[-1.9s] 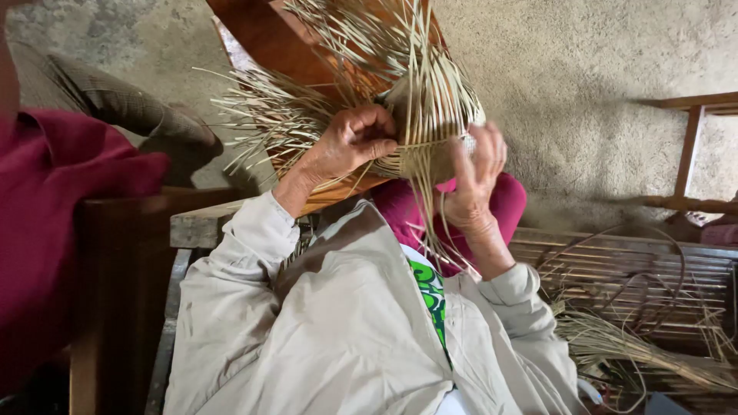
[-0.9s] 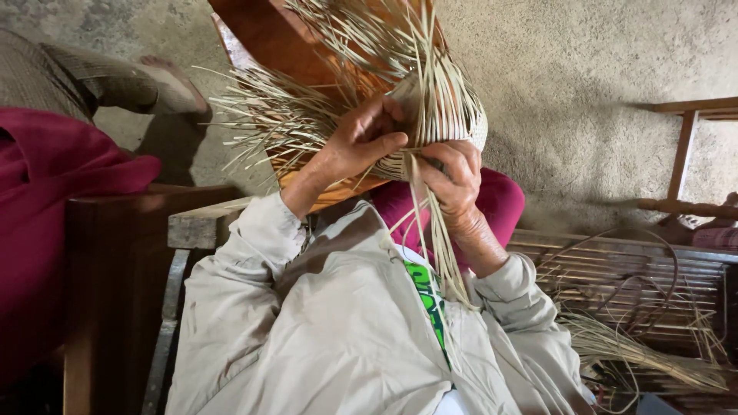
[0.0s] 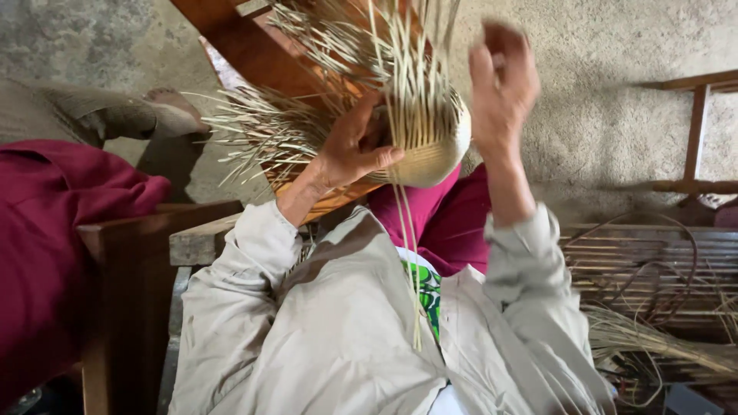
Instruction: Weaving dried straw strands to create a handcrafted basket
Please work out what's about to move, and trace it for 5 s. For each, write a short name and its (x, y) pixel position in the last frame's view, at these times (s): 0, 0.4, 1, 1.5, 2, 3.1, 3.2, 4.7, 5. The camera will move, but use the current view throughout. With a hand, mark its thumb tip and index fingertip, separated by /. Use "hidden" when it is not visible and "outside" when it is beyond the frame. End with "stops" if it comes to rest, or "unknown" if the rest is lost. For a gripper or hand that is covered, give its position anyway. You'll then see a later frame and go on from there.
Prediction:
left hand: (402, 151)/(404, 98) (413, 155)/(400, 96) (388, 142)/(388, 100) (385, 147)/(384, 123) (380, 119)/(411, 121) (407, 118)/(407, 110) (394, 109)/(403, 106) (422, 135)/(416, 98) (430, 120)/(427, 90)
right hand: (482, 44)/(483, 33) (444, 148)/(471, 106) (420, 96)/(436, 97) (397, 129)/(394, 112) (422, 126)/(416, 129) (409, 155)/(402, 137) (407, 149)/(403, 126) (427, 159)/(430, 156) (434, 133)/(438, 143)

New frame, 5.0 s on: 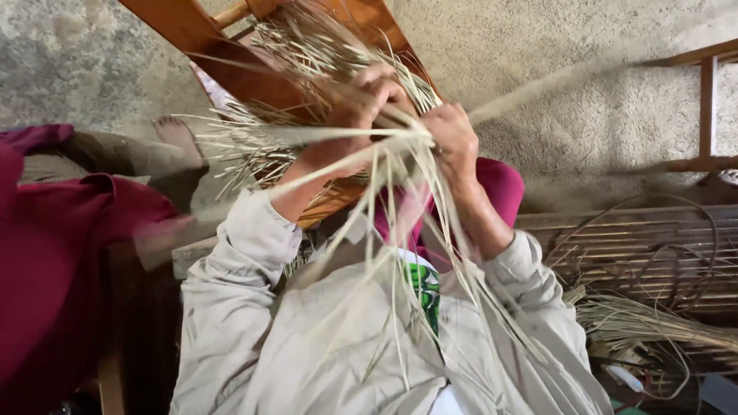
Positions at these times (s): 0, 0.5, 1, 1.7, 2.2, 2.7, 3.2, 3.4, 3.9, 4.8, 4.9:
left hand: (404, 117)/(395, 88) (415, 120)/(401, 93) (421, 137)/(406, 104) (415, 127)/(414, 105) (411, 122)/(415, 102) (424, 120)/(419, 96) (404, 131)/(421, 91) (412, 151)/(425, 95) (411, 142)/(426, 102) (414, 134)/(428, 115) (438, 130)/(427, 122)
right hand: (412, 129)/(417, 139) (418, 133)/(416, 130) (433, 128)/(435, 115) (428, 140)/(435, 132) (463, 120)/(454, 111) (428, 110)/(433, 118) (440, 125)/(435, 119) (440, 117)/(431, 115) (431, 160)/(437, 162) (433, 165)/(434, 152) (435, 147)/(433, 138)

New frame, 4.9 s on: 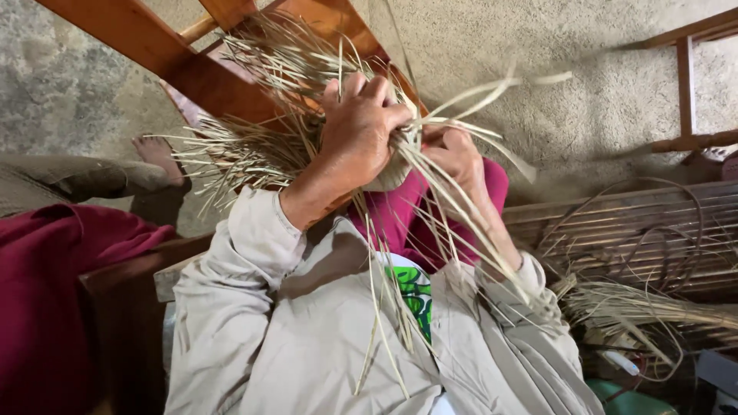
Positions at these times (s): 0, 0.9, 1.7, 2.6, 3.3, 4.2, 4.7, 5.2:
partly woven straw basket: (383, 141) (368, 144) (365, 142) (357, 144) (357, 132) (362, 144) (361, 148) (373, 140)
right hand: (413, 150)/(411, 141) (419, 203)/(407, 200) (352, 170)/(356, 139) (381, 139)/(374, 108) (327, 164)/(346, 104) (327, 161)/(331, 101) (354, 155)/(379, 96) (402, 150)/(414, 132)

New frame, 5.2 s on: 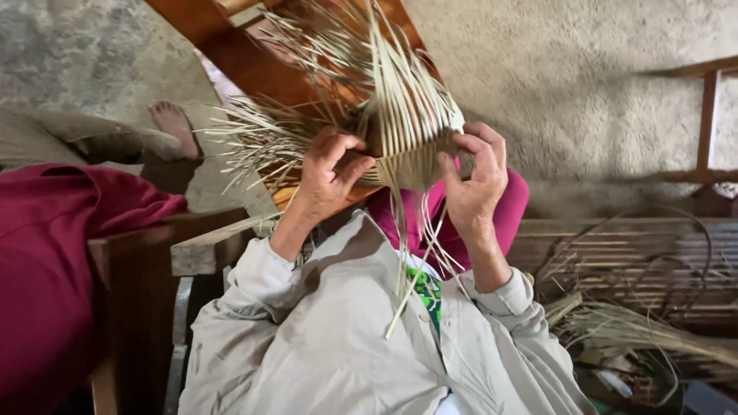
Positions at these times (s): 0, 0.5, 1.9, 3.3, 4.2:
left hand: (373, 160)/(365, 148) (371, 159)/(355, 157) (402, 201)/(390, 208) (382, 151)/(363, 156) (375, 154)/(360, 152)
right hand: (438, 154)/(455, 137) (442, 153)/(447, 130) (444, 153)/(475, 118) (423, 162)/(446, 128) (476, 138)/(429, 122)

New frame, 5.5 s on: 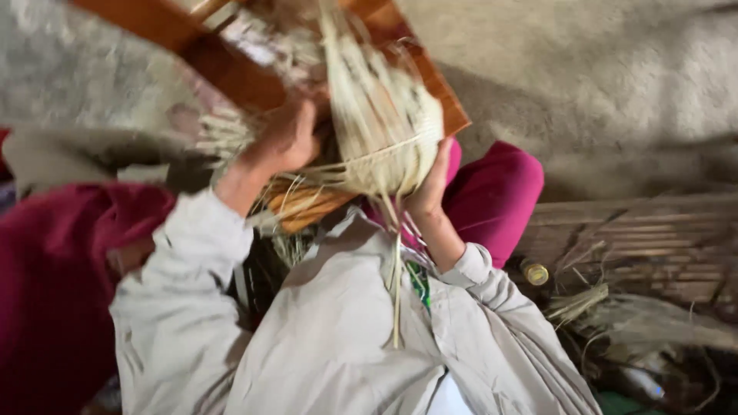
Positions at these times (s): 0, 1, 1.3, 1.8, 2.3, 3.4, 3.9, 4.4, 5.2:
partly woven straw basket: (390, 141) (391, 143) (385, 148) (371, 146) (367, 154) (375, 152) (381, 144) stops
left hand: (333, 129)/(324, 110) (347, 166)/(337, 170) (344, 165)/(336, 167) (343, 173)/(337, 166) (340, 171)/(325, 175) (358, 166)/(339, 165) (361, 162)/(342, 161) (363, 162)/(336, 162) (371, 156)/(339, 165)
right hand: (454, 131)/(413, 122) (443, 130)/(428, 100) (420, 181)/(465, 125) (360, 218)/(354, 176) (325, 119)/(361, 96) (352, 182)/(348, 164) (368, 187)/(370, 169) (376, 156)/(373, 144) (396, 194)/(388, 165)

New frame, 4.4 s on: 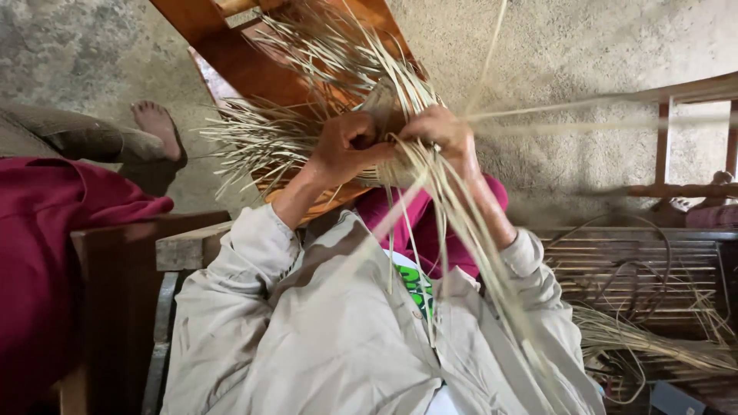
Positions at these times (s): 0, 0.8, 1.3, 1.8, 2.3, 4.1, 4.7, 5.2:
left hand: (394, 149)/(366, 149) (402, 145)/(370, 151) (405, 143)/(372, 149) (413, 139)/(382, 106) (419, 136)/(408, 95) (413, 134)/(420, 105) (420, 136)/(416, 108) (406, 128)/(415, 104)
right hand: (404, 146)/(396, 138) (413, 183)/(402, 161) (421, 176)/(418, 163) (436, 84)/(419, 89) (419, 137)/(422, 134) (421, 146)/(423, 147) (435, 155)/(445, 147) (440, 137)/(445, 134)

